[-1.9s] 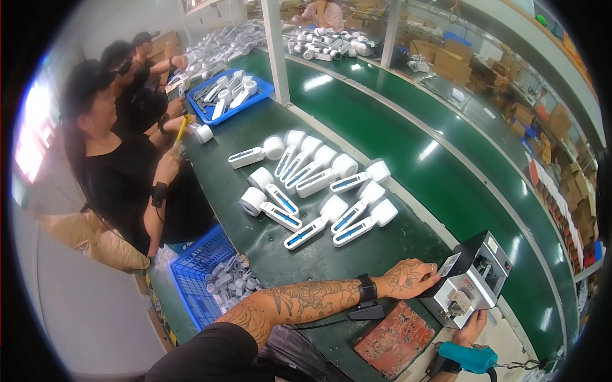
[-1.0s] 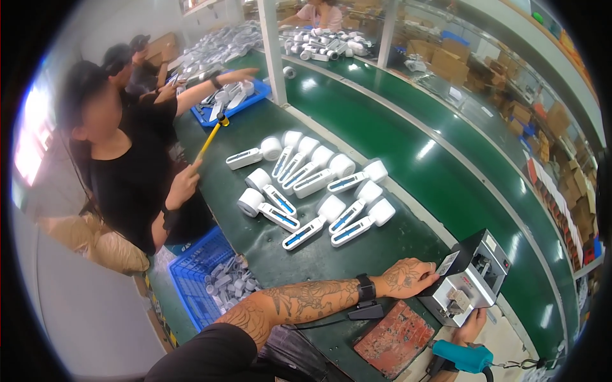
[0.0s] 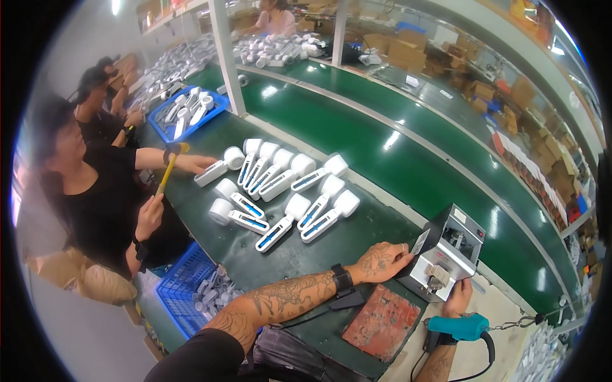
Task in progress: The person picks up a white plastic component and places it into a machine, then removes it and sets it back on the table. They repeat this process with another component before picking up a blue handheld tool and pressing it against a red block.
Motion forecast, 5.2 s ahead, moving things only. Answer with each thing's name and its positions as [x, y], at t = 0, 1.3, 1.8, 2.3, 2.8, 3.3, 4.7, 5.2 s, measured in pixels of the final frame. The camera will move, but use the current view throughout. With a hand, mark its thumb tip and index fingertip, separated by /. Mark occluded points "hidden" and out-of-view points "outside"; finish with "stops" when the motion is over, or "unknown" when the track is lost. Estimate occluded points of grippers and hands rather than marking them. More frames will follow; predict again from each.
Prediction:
left hand: [412, 255]/[402, 258] [398, 252]/[399, 255] [393, 250]/[397, 255] [395, 247]/[396, 254] [395, 244]/[393, 253] [400, 250]/[389, 259] stops
right hand: [458, 277]/[458, 268] [451, 276]/[447, 273] [447, 277]/[445, 273] [449, 276]/[445, 271] [447, 276]/[443, 272] [444, 275]/[439, 271] [452, 269]/[444, 276] [450, 270]/[443, 275]

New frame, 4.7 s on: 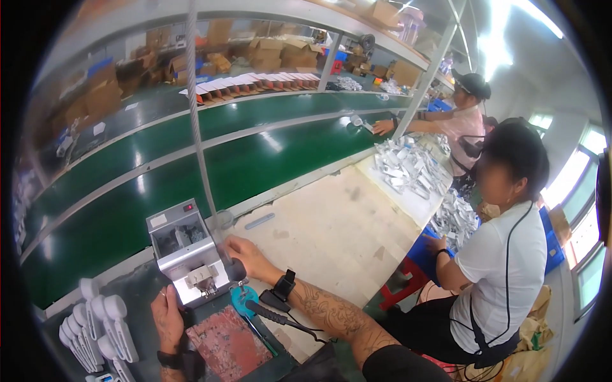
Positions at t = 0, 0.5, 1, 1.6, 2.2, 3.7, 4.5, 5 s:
left hand: [168, 286]/[176, 303] [168, 287]/[177, 301] [168, 287]/[175, 297] [166, 290]/[171, 293] [167, 289]/[171, 304] [174, 285]/[177, 302] [189, 281]/[187, 296] [184, 288]/[182, 301]

